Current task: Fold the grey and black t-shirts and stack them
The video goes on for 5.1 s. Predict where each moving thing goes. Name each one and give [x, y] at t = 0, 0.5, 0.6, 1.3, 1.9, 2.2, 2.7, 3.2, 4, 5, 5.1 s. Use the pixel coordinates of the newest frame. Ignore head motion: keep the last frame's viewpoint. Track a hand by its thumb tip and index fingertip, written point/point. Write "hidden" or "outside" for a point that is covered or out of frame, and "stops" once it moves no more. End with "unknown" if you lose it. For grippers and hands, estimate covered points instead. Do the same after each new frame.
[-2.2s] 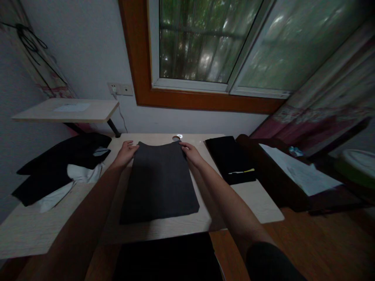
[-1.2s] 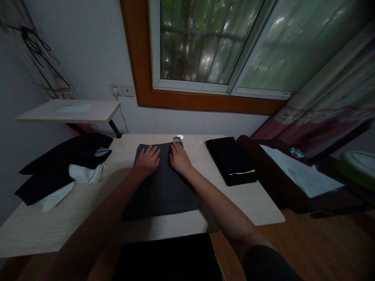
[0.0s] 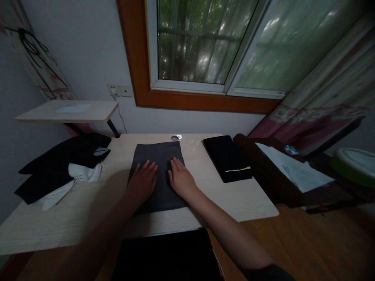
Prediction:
left hand: [154, 176]/[158, 167] [147, 189]/[149, 175] [142, 191]/[144, 177] [128, 173]/[129, 164] [154, 158]/[153, 149] [150, 158]/[148, 149] [133, 164]/[133, 156] [134, 164]/[134, 156] [131, 164]/[130, 156] stops
right hand: [169, 172]/[170, 160] [174, 187]/[175, 173] [179, 187]/[179, 174] [194, 171]/[191, 162] [163, 155]/[166, 146] [172, 153]/[177, 145] [183, 165]/[182, 157] [185, 166]/[182, 162] [185, 165]/[182, 167] [184, 166]/[183, 169] [184, 166]/[183, 170]

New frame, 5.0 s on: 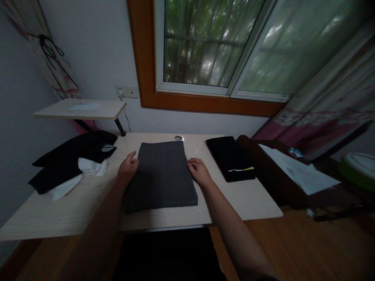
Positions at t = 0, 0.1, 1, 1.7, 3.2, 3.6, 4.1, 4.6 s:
grey t-shirt: [162, 174] [162, 174] [162, 175] [162, 175] [162, 174] [162, 175] [162, 174] [165, 165]
left hand: [137, 160]/[136, 152] [138, 160]/[136, 152] [139, 160]/[134, 150] [140, 160]/[139, 153] [145, 165]/[136, 151] [145, 165]/[138, 152] [146, 168]/[141, 152] [147, 156]/[141, 141]
right hand: [188, 164]/[186, 168] [188, 164]/[186, 169] [186, 168]/[189, 163] [188, 168]/[190, 164] [189, 165]/[193, 162] [187, 167]/[188, 161] [184, 170]/[184, 161] [186, 155]/[186, 148]

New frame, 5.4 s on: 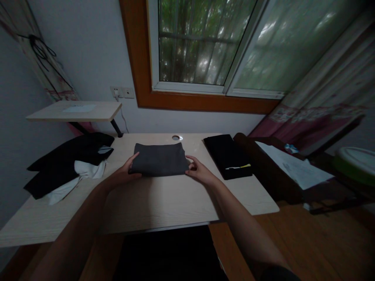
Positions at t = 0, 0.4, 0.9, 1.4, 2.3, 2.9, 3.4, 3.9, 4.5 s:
grey t-shirt: [159, 160] [159, 165] stops
left hand: [142, 175]/[137, 153] [141, 162]/[133, 152] [145, 165]/[137, 153] [144, 168]/[137, 154] [142, 154]/[138, 153] [157, 160]/[160, 153] [151, 159]/[150, 151] [134, 159]/[136, 155] [137, 158]/[134, 152]
right hand: [186, 173]/[185, 157] [185, 162]/[186, 153] [182, 160]/[185, 151] [181, 161]/[186, 149] [182, 153]/[185, 149] [168, 159]/[163, 153] [167, 159]/[167, 151] [183, 157]/[183, 150] [185, 158]/[185, 154]

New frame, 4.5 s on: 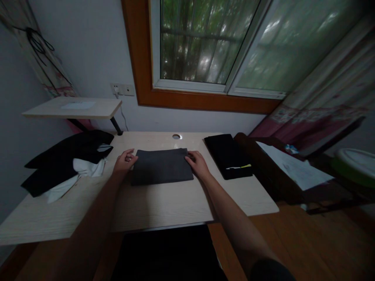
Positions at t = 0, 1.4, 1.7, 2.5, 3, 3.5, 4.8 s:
left hand: [137, 157]/[134, 150] [142, 150]/[146, 143] [160, 158]/[161, 150] [147, 154]/[148, 151] [137, 158]/[139, 151] [131, 162]/[133, 152] [135, 181]/[144, 170]
right hand: [186, 157]/[186, 153] [182, 148]/[180, 144] [163, 157]/[162, 151] [175, 155]/[175, 149] [180, 157]/[180, 149] [191, 161]/[189, 152] [191, 177]/[184, 169]

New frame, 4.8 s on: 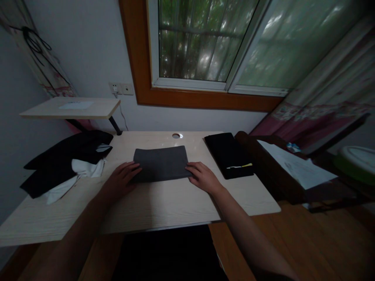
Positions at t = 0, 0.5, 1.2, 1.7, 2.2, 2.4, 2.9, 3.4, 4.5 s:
grey t-shirt: [161, 164] [162, 163] [168, 171] [164, 168] stops
left hand: [134, 181]/[143, 170] [131, 177]/[136, 171] [131, 157]/[129, 159] [147, 156]/[151, 148] [161, 165]/[163, 156] [158, 164]/[160, 155] [146, 160]/[146, 152] [134, 162]/[138, 154] [134, 158]/[137, 154]
right hand: [191, 177]/[184, 168] [192, 173]/[187, 168] [199, 150]/[200, 148] [186, 154]/[184, 149] [170, 163]/[169, 155] [174, 164]/[175, 155] [184, 168]/[183, 158] [198, 170]/[191, 160] [191, 170]/[191, 171]

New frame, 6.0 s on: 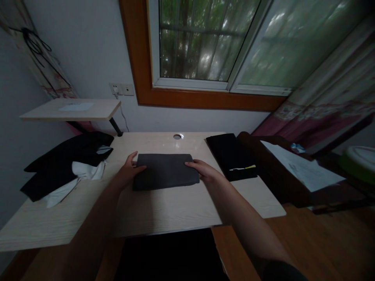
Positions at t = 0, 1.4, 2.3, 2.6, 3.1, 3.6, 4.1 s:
left hand: [146, 165]/[137, 152] [145, 162]/[152, 159] [148, 159]/[149, 152] [138, 159]/[139, 152] [136, 171]/[132, 165] [139, 170]/[134, 177] [134, 166]/[131, 165]
right hand: [185, 163]/[187, 165] [191, 172]/[182, 170] [188, 174]/[185, 161] [195, 170]/[191, 159] [191, 162]/[193, 154] [191, 165]/[192, 165] [197, 175]/[198, 174]

